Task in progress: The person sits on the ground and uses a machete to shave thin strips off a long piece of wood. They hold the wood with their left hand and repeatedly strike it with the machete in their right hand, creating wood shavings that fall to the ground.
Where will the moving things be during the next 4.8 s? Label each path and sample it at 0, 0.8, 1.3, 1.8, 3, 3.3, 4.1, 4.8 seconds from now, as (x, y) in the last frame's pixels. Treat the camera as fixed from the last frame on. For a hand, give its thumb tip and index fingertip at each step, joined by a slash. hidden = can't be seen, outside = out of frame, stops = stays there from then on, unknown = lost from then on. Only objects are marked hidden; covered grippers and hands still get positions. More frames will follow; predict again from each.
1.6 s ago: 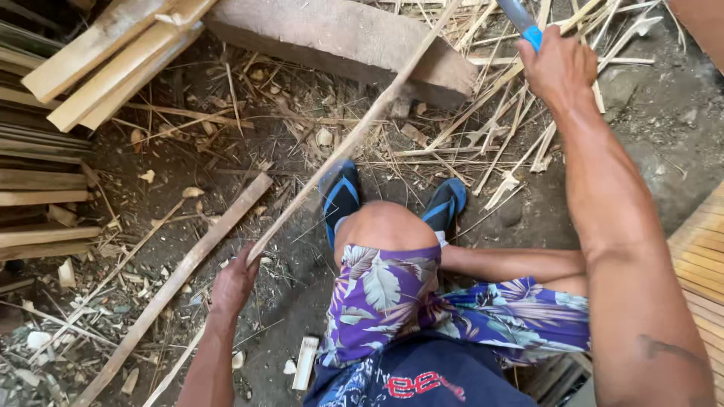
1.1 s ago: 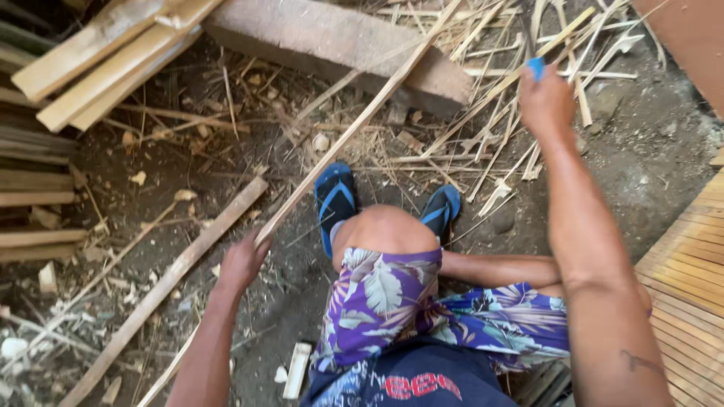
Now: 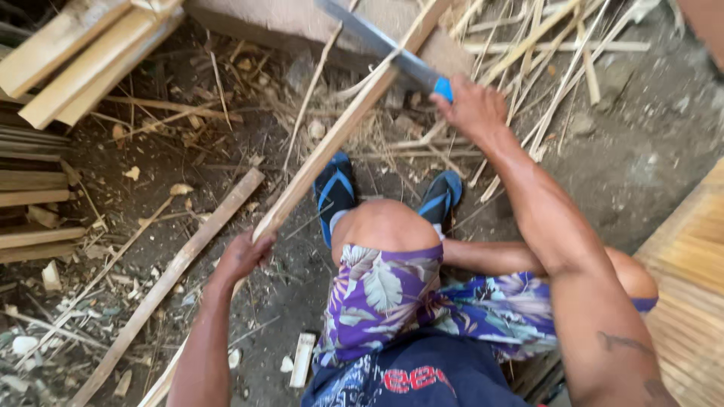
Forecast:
machete with blue handle: (390, 53) (332, 159) (337, 143) (449, 42) (363, 132) (484, 44) (415, 49) (438, 41)
long pale wood strip: (308, 175) (296, 179) (296, 184) (294, 194) (300, 193) (302, 194) (301, 203) (293, 205)
left hand: (273, 230)/(271, 236) (269, 225)/(260, 224) (263, 244)/(254, 251) (289, 234)/(262, 200) (271, 250)/(260, 225) (270, 258)/(265, 234) (290, 240)/(289, 224) (265, 260)/(264, 252)
right hand: (424, 101)/(448, 96) (397, 166)/(415, 155) (405, 151)/(422, 140) (462, 87)/(479, 92) (428, 137)/(448, 123) (489, 78)/(502, 90) (433, 100)/(457, 96) (453, 79)/(475, 75)

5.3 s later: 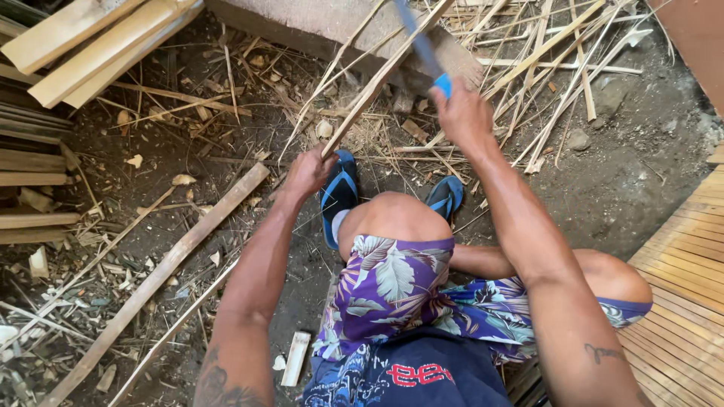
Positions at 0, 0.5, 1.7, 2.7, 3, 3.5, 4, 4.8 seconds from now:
machete with blue handle: (421, 45) (494, 27) (539, 56) (427, 75) (369, 65) (397, 7) (322, 130) (472, 71)
long pale wood strip: (305, 179) (319, 183) (285, 220) (265, 228) (239, 278) (203, 329) (15, 235) (329, 123)
left hand: (333, 157)/(331, 153) (330, 178)/(322, 176) (308, 150)/(281, 123) (296, 189)/(312, 188) (283, 206)/(289, 204) (287, 231)/(258, 206) (126, 205)/(41, 217) (309, 175)/(300, 151)
right hand: (431, 93)/(451, 97) (495, 66)/(519, 63) (532, 99)/(513, 121) (434, 147)/(447, 140) (410, 131)/(430, 112) (447, 86)/(453, 61) (378, 184)/(385, 165) (443, 138)/(457, 142)

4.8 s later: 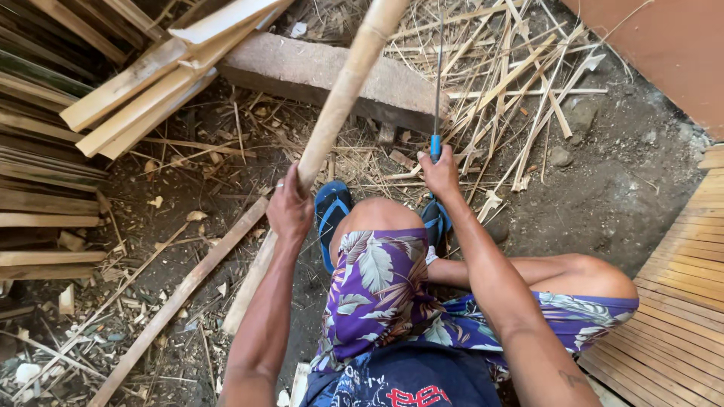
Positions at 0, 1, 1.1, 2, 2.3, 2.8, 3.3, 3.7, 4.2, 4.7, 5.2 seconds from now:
machete with blue handle: (438, 96) (360, 88) (357, 103) (390, 88) (490, 65) (328, 143) (333, 138) (404, 77) (334, 121) (314, 178) (390, 76)
long pale wood strip: (320, 141) (337, 143) (337, 147) (315, 165) (304, 172) (312, 168) (316, 165) (311, 167) (315, 153) (317, 163) (320, 162)
left hand: (304, 186)/(296, 165) (321, 176)/(312, 173) (322, 177)/(312, 178) (271, 229)/(260, 217) (238, 263)/(229, 256) (277, 226)/(272, 208) (267, 247)/(264, 244) (282, 223)/(270, 197) (290, 201)/(288, 190) (273, 233)/(268, 213) (288, 218)/(287, 205)
right hand: (421, 153)/(434, 157) (390, 141)/(408, 135) (388, 150)/(408, 144) (408, 118)/(428, 112) (486, 80)/(489, 90) (389, 165)/(394, 142) (388, 154)/(402, 141) (423, 112)/(439, 112) (374, 158)/(395, 148) (367, 194)/(382, 177) (413, 118)/(432, 117)

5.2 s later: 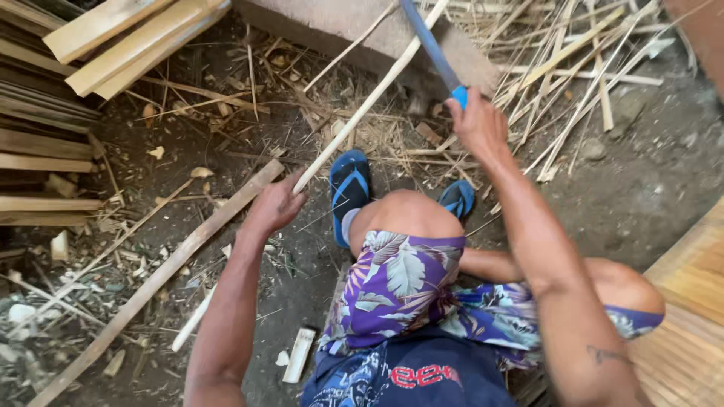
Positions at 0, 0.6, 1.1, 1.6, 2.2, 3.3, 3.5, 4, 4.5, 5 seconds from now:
machete with blue handle: (432, 47) (463, 40) (485, 34) (469, 32) (429, 57) (349, 157) (514, 21) (472, 57) (468, 53) (425, 57)
long pale wood strip: (337, 140) (339, 133) (340, 137) (326, 141) (348, 129) (314, 171) (307, 177) (308, 181) (321, 168) (312, 177)
left hand: (298, 201)/(297, 185) (300, 191)/(288, 186) (300, 201)/(299, 193) (279, 218)/(270, 209) (369, 114)/(369, 101) (280, 230)/(279, 217) (262, 241)/(261, 224) (273, 232)/(273, 208) (343, 151)/(335, 120) (309, 189)/(304, 177)
right hand: (451, 103)/(472, 103) (469, 85)/(488, 88) (470, 84)/(488, 86) (475, 67)/(494, 76) (442, 104)/(453, 112) (399, 173)/(407, 147) (510, 59)/(531, 67) (475, 86)/(493, 87) (467, 91)/(483, 97) (438, 99)/(459, 99)

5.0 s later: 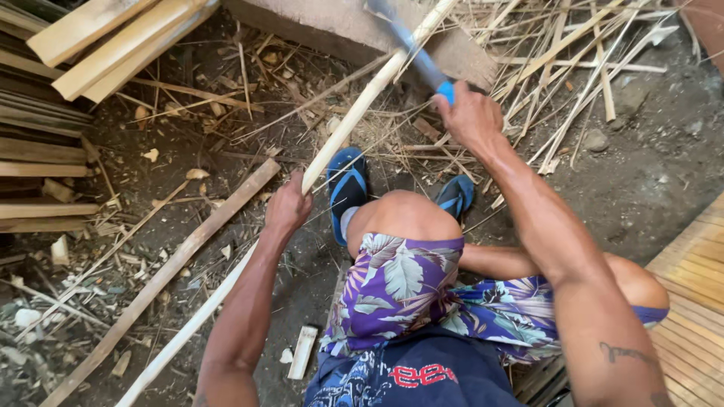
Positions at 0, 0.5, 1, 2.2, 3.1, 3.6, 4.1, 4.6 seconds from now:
machete with blue handle: (417, 54) (440, 44) (557, 13) (451, 41) (409, 63) (493, 21) (502, 12) (448, 33)
left hand: (306, 193)/(300, 181) (282, 239)/(287, 228) (291, 232)/(281, 222) (299, 214)/(291, 199) (301, 210)/(294, 200) (278, 246)/(267, 239) (278, 245)/(273, 231) (268, 280)/(262, 281)
right hand: (432, 97)/(454, 96) (452, 88)/(476, 80) (539, 38)/(542, 58) (457, 83)/(481, 85) (429, 111)/(455, 109) (486, 57)/(514, 58) (498, 60)/(524, 63) (467, 78)/(486, 66)

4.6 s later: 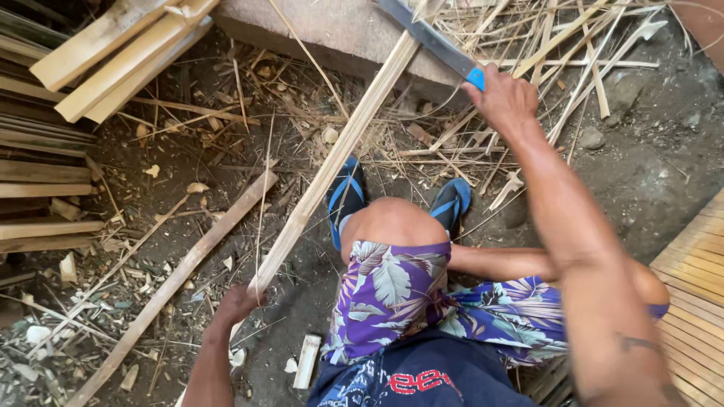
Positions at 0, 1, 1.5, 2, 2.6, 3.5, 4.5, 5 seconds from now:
machete with blue handle: (434, 43) (393, 59) (331, 148) (499, 44) (365, 102) (341, 162) (357, 131) (515, 45)
long pale wood strip: (315, 194) (324, 192) (327, 186) (302, 202) (295, 199) (301, 210) (306, 212) (297, 209)
left hand: (269, 291)/(264, 293) (336, 192)/(323, 182) (323, 211)/(311, 205) (300, 212)/(289, 197) (306, 204)/(307, 204) (312, 208)/(305, 209) (304, 222)/(304, 201) (307, 214)/(290, 193)
right hand: (456, 86)/(473, 73) (416, 115)/(441, 110) (398, 160)/(413, 148) (498, 87)/(503, 100) (413, 137)/(436, 123) (401, 185)/(413, 160) (402, 177)/(420, 166) (517, 94)/(534, 100)

